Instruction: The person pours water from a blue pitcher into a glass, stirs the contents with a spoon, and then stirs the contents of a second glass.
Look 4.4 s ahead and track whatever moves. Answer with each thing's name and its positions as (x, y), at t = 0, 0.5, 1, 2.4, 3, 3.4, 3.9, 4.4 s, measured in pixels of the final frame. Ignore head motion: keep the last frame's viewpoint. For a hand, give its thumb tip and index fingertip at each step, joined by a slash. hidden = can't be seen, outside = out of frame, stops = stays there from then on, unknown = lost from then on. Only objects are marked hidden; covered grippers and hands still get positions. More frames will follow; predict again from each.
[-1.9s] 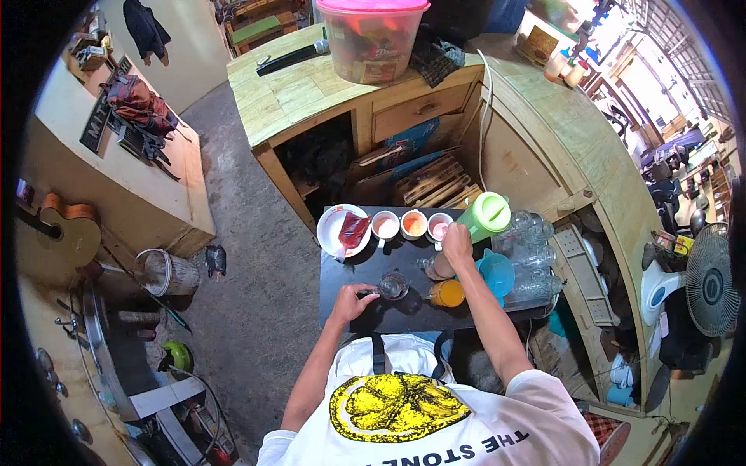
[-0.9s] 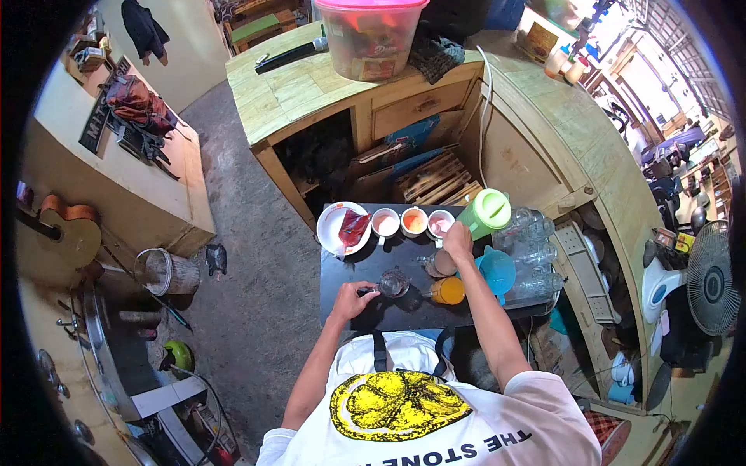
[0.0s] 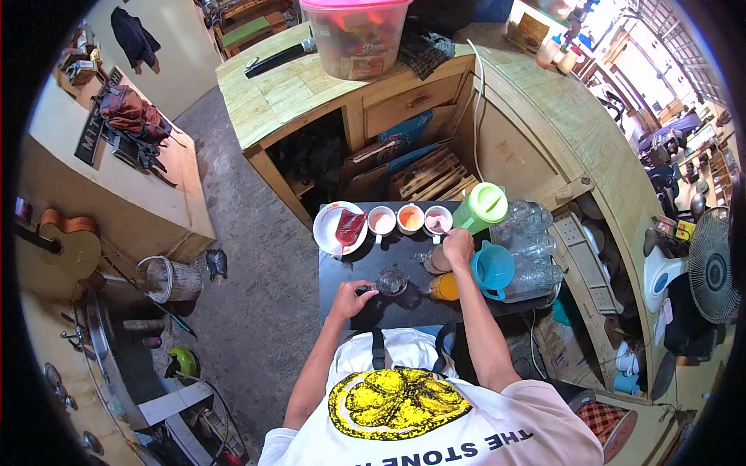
metal spoon: (442, 228) (444, 226) (446, 231) (406, 281) (441, 222) stops
right hand: (450, 236)/(449, 234) (457, 237)/(453, 233) (464, 240)/(457, 239) (429, 290)/(429, 288) (448, 230)/(445, 225) (452, 241)/(451, 231) (509, 285)/(493, 292) (507, 284)/(497, 295)

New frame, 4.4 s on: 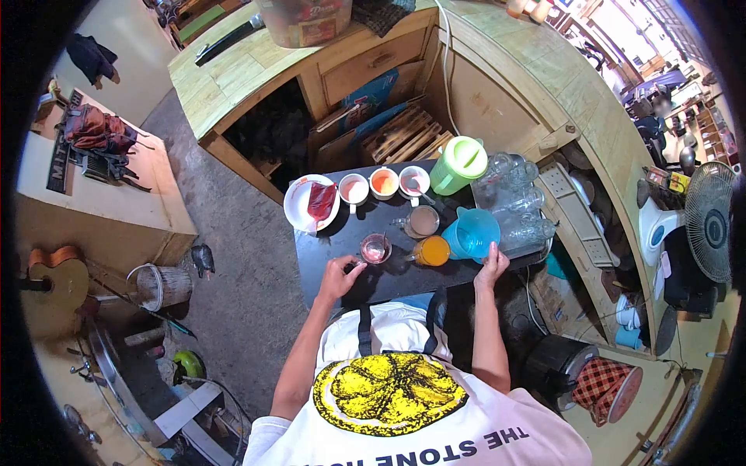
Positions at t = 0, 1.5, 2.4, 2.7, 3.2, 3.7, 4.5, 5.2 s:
blue plastic pitcher: (472, 234) (401, 278) stops
right hand: (495, 243)/(485, 256) (424, 278)/(438, 292) (411, 277)/(421, 289) (412, 277)/(423, 289) (411, 277)/(423, 285) stops

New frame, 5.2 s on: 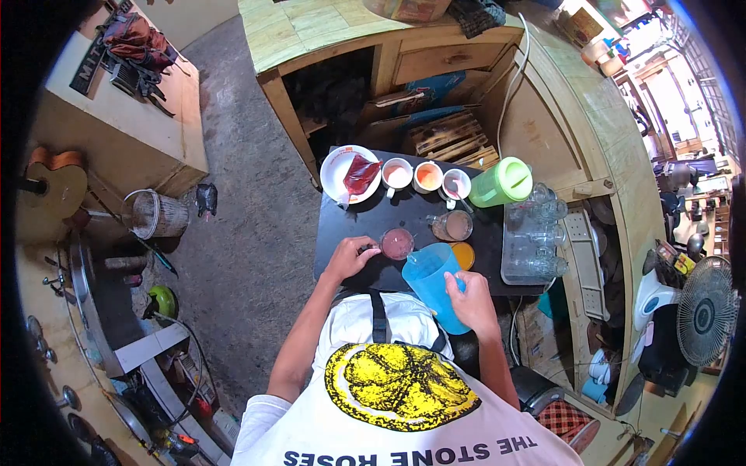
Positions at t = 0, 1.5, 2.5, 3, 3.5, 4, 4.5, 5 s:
blue plastic pitcher: (435, 282) (435, 282) (449, 280) (436, 282) (434, 285) (454, 285) (542, 262) (521, 241)
right hand: (448, 274)/(453, 287) (445, 274)/(452, 280) (473, 289)/(473, 303) (446, 276)/(453, 287) (444, 277)/(453, 289) (478, 292)/(479, 311) (565, 288)/(553, 299) (534, 263)/(524, 270)

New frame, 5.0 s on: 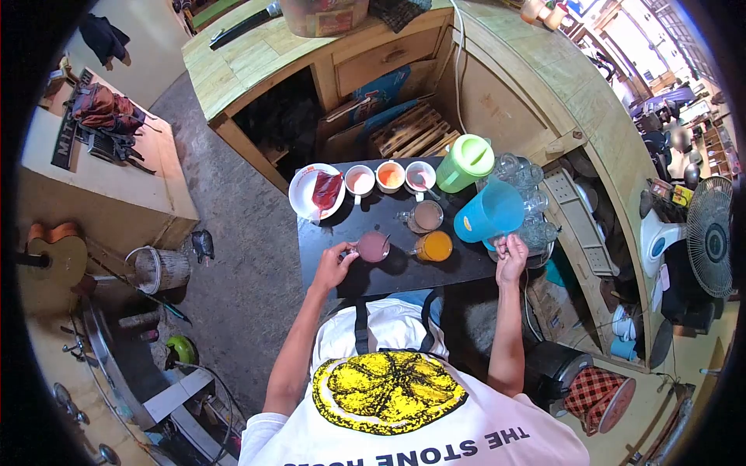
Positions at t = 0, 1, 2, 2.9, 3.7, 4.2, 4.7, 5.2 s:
right hand: (512, 234)/(504, 243) (503, 253)/(501, 254) (388, 238)/(395, 240) (386, 245)/(394, 246) stops

